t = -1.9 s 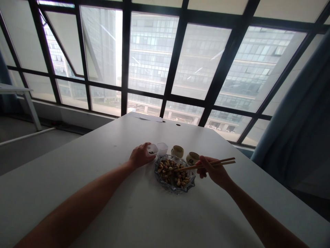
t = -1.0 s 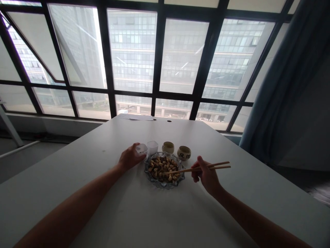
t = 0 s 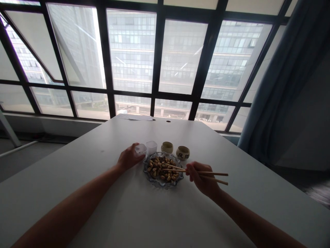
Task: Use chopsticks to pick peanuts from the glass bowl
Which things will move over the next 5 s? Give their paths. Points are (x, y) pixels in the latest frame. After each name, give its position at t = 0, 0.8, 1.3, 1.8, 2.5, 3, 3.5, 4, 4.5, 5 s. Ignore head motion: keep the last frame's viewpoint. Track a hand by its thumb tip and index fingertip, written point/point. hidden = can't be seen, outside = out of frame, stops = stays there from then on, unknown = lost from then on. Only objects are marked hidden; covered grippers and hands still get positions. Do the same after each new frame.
pair of wooden chopsticks: (196, 173) (194, 178) (194, 173) (195, 163) (197, 175) (201, 166) (199, 166) stops
left hand: (143, 155)/(139, 144) (143, 155)/(139, 144) (143, 155)/(139, 144) (143, 155)/(139, 144) (140, 153)/(135, 144) (154, 149)/(153, 136) (152, 149)/(159, 136) (165, 149)/(160, 138) (171, 153)/(170, 141) (170, 155)/(173, 143)
right hand: (187, 165)/(188, 175) (183, 171)/(190, 183) (185, 165)/(186, 175) (198, 152)/(193, 161) (192, 166)/(188, 174) (202, 154)/(194, 163) (200, 156)/(193, 164) stops

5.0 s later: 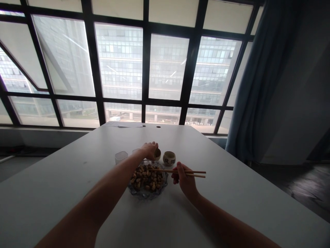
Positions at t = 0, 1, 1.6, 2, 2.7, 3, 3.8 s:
pair of wooden chopsticks: (178, 172) (196, 157) (201, 155) (193, 160) (180, 167) (179, 168) (171, 178)
left hand: (156, 161)/(159, 149) (170, 166)/(172, 153) (172, 169)/(174, 154) (170, 165)/(171, 151) (139, 166)/(142, 158) (140, 161)/(141, 156) (128, 158)/(124, 151)
right hand: (178, 162)/(174, 171) (195, 147)/(192, 158) (196, 148)/(194, 156) (186, 148)/(185, 162) (174, 156)/(173, 169) (169, 161)/(172, 172) (162, 174)/(164, 182)

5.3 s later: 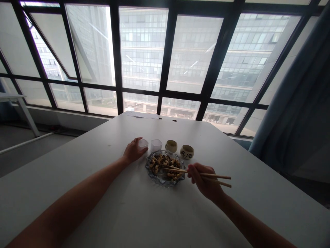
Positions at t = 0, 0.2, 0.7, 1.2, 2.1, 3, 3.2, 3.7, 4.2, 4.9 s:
pair of wooden chopsticks: (197, 174) (205, 167) (201, 172) (205, 163) (207, 177) (206, 176) (206, 168) (162, 144) (191, 156) (191, 156)
right hand: (189, 167)/(189, 178) (202, 156)/(197, 167) (191, 165)/(191, 174) (206, 151)/(202, 160) (196, 168)/(195, 177) (196, 167)/(194, 176) (199, 158)/(194, 165) (155, 140)/(157, 147) (182, 147)/(188, 161) (180, 151)/(185, 161)

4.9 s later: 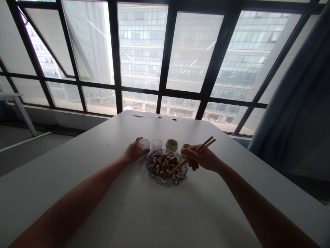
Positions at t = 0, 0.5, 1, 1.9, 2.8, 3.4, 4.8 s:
pair of wooden chopsticks: (193, 155) (199, 149) (199, 150) (194, 154) (198, 149) (193, 151) (202, 150)
right hand: (183, 150)/(187, 161) (193, 138)/(192, 151) (186, 146)/(191, 156) (180, 153)/(187, 162) (186, 146)/(190, 155) (183, 146)/(185, 156) (188, 147)/(192, 156)

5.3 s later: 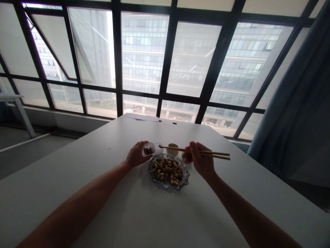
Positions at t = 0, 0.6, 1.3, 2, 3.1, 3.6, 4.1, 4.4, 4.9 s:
pair of wooden chopsticks: (195, 152) (194, 150) (194, 153) (198, 155) (192, 162) (193, 160) (212, 174) (205, 172) (197, 172)
right hand: (190, 141)/(186, 150) (189, 139)/(187, 152) (186, 146)/(187, 157) (187, 151)/(192, 161) (179, 159)/(184, 168) (181, 155)/(189, 167) (201, 164)/(204, 180) (205, 162)/(199, 174) (197, 164)/(198, 173)

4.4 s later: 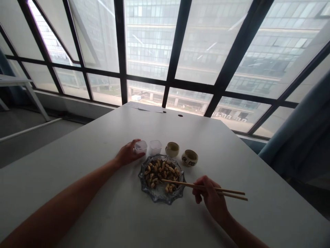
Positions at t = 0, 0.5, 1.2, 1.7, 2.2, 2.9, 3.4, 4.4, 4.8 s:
pair of wooden chopsticks: (203, 188) (194, 184) (195, 187) (205, 205) (203, 186) (199, 184) (199, 179) (195, 179) (195, 179)
right hand: (204, 176)/(196, 187) (195, 175)/(195, 184) (194, 178)/(194, 191) (202, 193)/(192, 197) (200, 174)/(190, 182) (199, 172)/(192, 182) (199, 166)/(197, 178) stops

